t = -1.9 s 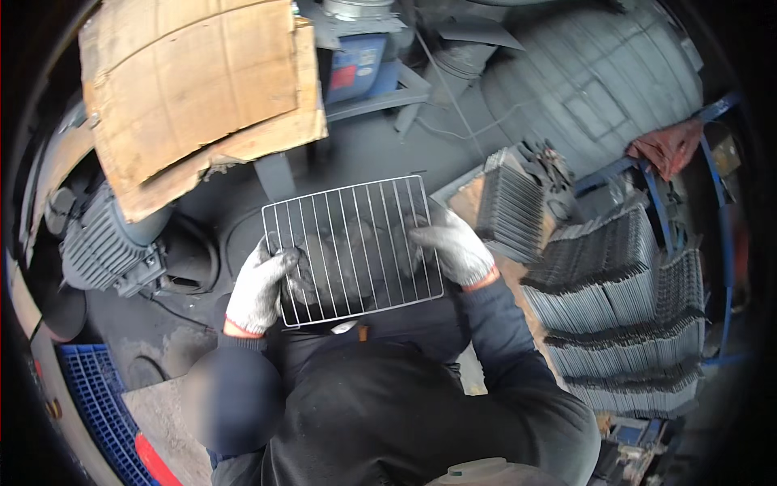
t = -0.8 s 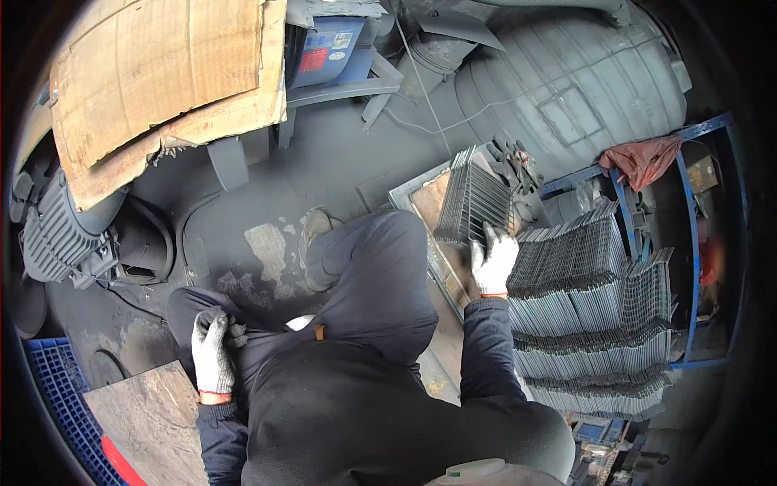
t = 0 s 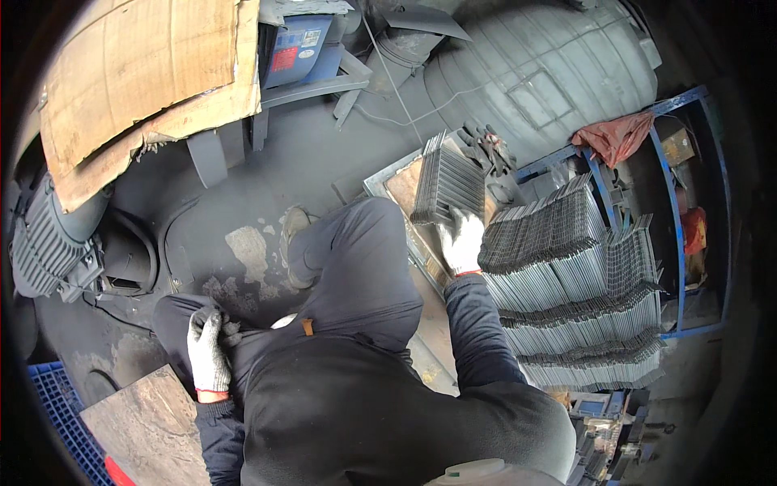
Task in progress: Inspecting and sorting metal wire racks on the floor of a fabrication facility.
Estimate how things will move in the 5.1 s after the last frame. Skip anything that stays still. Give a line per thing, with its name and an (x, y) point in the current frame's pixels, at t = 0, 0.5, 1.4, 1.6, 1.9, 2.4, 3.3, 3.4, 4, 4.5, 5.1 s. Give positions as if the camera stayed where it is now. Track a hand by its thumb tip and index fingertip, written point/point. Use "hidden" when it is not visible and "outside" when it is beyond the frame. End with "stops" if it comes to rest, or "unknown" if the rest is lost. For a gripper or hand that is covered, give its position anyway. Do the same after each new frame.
left hand: (214, 314)/(214, 312) (195, 361)/(195, 354) outside outside outside outside outside outside outside outside outside
right hand: (442, 225)/(455, 209) (370, 208)/(379, 187) (184, 415)/(165, 413) (186, 415)/(167, 412) stops

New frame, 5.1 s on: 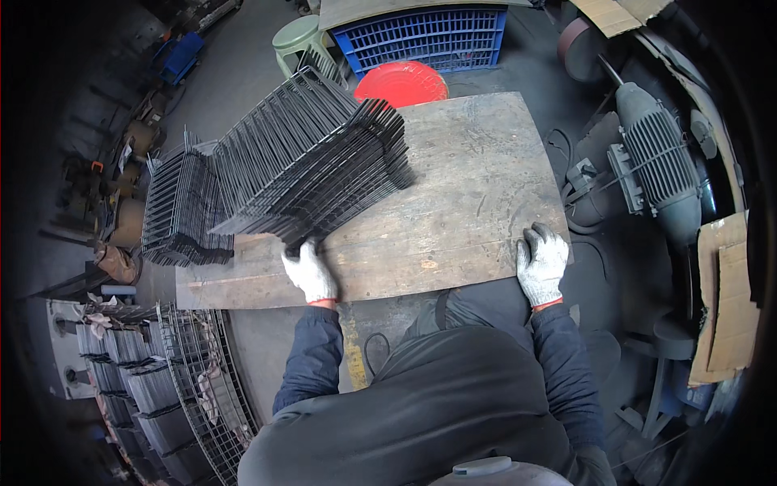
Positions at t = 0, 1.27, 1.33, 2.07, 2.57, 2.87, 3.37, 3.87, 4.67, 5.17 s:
stack of wire racks: (310, 164) (340, 151) (341, 154) (369, 189) (432, 220) stops
stack of wire racks: hidden hidden hidden hidden (349, 177) (344, 180) (383, 175) (609, 169) (516, 184) (528, 179)
left hand: (308, 240)/(297, 234) (272, 231)/(285, 209) (277, 239)/(290, 219) (328, 271)/(312, 248) (269, 185)/(278, 174) (253, 182)/(298, 171) (246, 188)/(269, 173) (528, 126)/(543, 49) (482, 198)/(514, 196) (264, 191)/(262, 188)
right hand: (524, 242)/(530, 231) (386, 251)/(400, 225) (392, 247)/(405, 226) (449, 257)/(449, 241) (420, 157)/(410, 154) (419, 172)/(397, 159) (472, 170)/(441, 113) (608, 218)/(597, 177) (542, 178)/(539, 149) (547, 214)/(551, 175)

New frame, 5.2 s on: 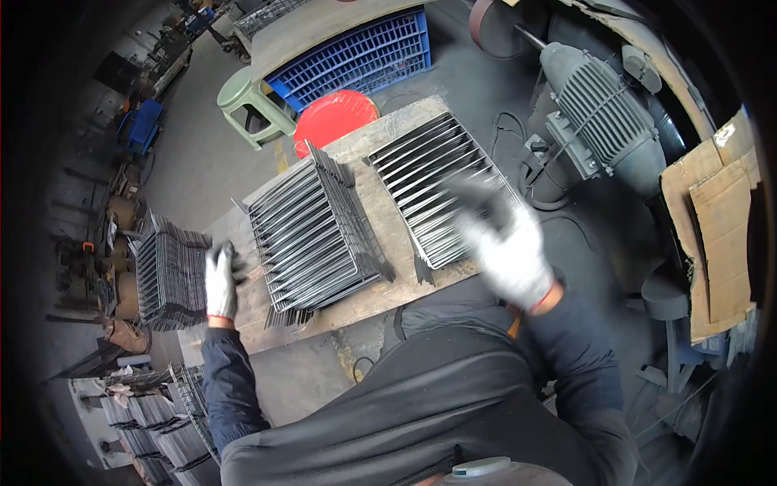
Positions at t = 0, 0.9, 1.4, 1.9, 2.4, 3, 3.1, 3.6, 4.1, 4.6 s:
stack of wire racks: (310, 237) (317, 261) (330, 294) (333, 298) (328, 305) (319, 299) (319, 297) (321, 261) (304, 263) (320, 258)
left hand: (229, 248)/(230, 244) (297, 313)/(310, 298) (285, 326)/(318, 314) (287, 334)/(322, 320) (272, 339)/(316, 324) (292, 330)/(309, 318) (293, 325)/(312, 314) (304, 292)/(339, 270) (393, 296)/(369, 265) (325, 294)/(353, 294)
right hand: (455, 224)/(457, 183) (377, 287)/(383, 261) (377, 258)/(382, 259) (383, 249)/(379, 258) (374, 266)/(366, 280) (359, 269)/(354, 272) (354, 266)/(354, 264) (317, 234)/(345, 209) (274, 257)/(311, 187) (298, 263)/(316, 181)

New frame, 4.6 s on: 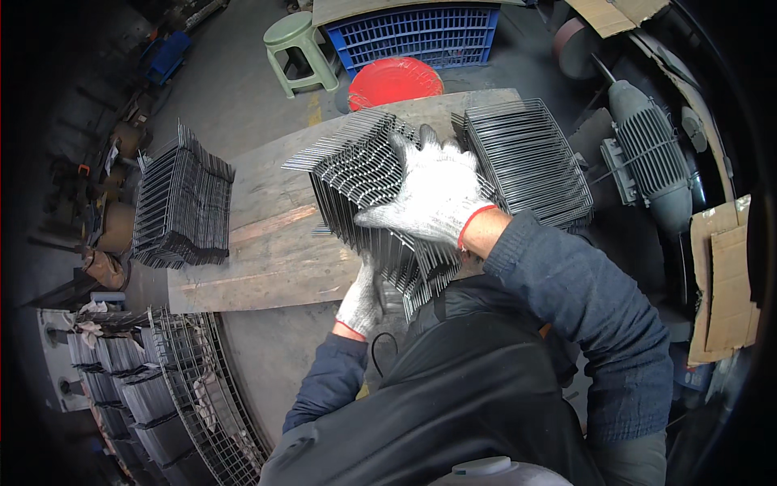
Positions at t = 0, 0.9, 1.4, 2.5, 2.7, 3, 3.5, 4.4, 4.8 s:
stack of wire racks: (386, 213) (389, 225) (338, 263) (348, 180) (352, 181) (355, 178) (357, 188) (397, 164) (448, 156)
left hand: (364, 257)/(391, 262) (353, 268)/(337, 250) unknown
right hand: (370, 212)/(406, 129) (428, 202)/(413, 188) (358, 233)/(354, 212) (295, 201)/(302, 164) (298, 214)/(309, 170) (392, 170)/(431, 118) (420, 200)/(397, 202) (435, 217)/(424, 206) (432, 234)/(432, 207)

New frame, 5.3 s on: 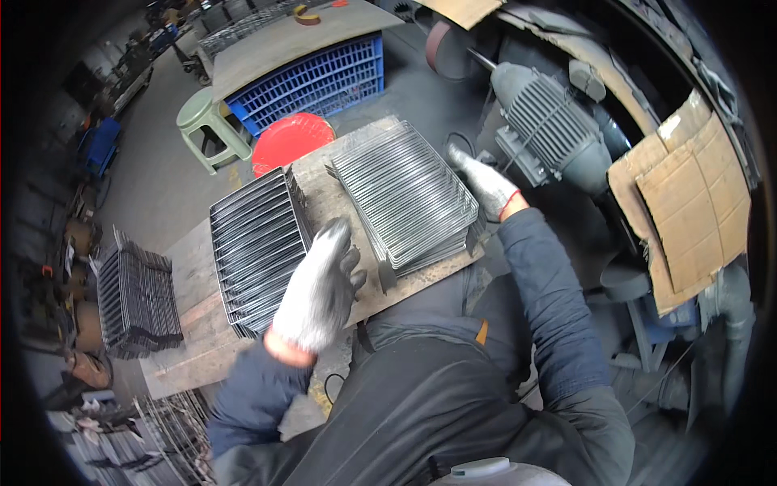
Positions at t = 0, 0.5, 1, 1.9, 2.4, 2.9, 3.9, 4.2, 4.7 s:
stack of wire racks: (404, 198) (403, 198) (407, 189) (365, 203) (357, 197) (366, 198) (370, 193) (368, 200) (368, 200)
left hand: (336, 228)/(347, 225) (374, 184)/(384, 195) (377, 147)/(388, 162) (368, 162)/(370, 163) (356, 154)/(353, 155) (375, 154)/(363, 148) (397, 275)/(358, 235) (404, 292)/(366, 250) (411, 308)/(383, 275)
right hand: (453, 149)/(436, 163) (434, 170)/(420, 176) (450, 188)/(455, 169) (393, 228)/(380, 227) (402, 213)/(384, 216) (399, 217)/(387, 242) (411, 190)/(437, 174) (417, 192)/(442, 176) (419, 178)/(443, 164)

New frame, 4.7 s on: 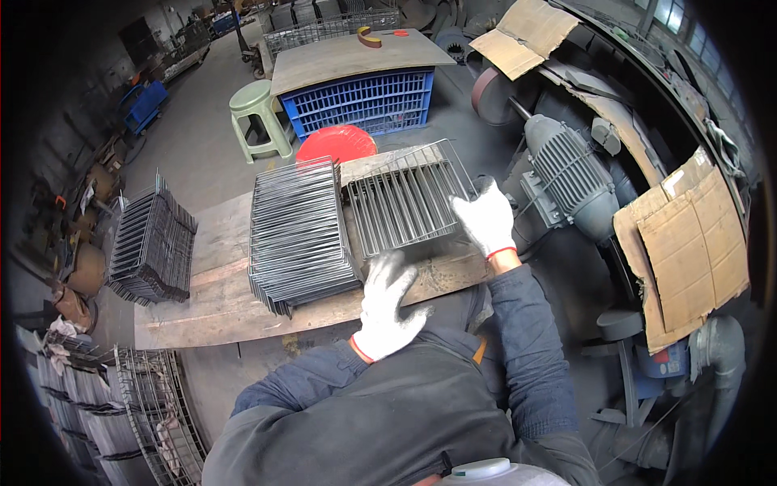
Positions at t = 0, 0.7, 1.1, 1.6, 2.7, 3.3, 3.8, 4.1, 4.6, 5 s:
single wire rack: (413, 194) (482, 246) (514, 265) (608, 361) (635, 425) (629, 447) (643, 431) (612, 405) (574, 379) (563, 365)
left hand: (427, 305)/(412, 266) (474, 327)/(464, 287) (498, 333)/(508, 290) (513, 346)/(520, 339) (516, 356)/(516, 353) (518, 359)/(520, 356) (544, 374)/(549, 365) (582, 373)/(582, 370) (553, 383)/(569, 368) (542, 349)/(547, 345)
right hand: (455, 197)/(477, 190) (505, 300)/(508, 297) (520, 331)/(534, 320) (590, 413)/(590, 410) (608, 453)/(608, 451) (603, 457)/(603, 451) (607, 443)/(606, 435) (599, 432)/(595, 428) (577, 418)/(580, 417) (565, 416)/(576, 414)

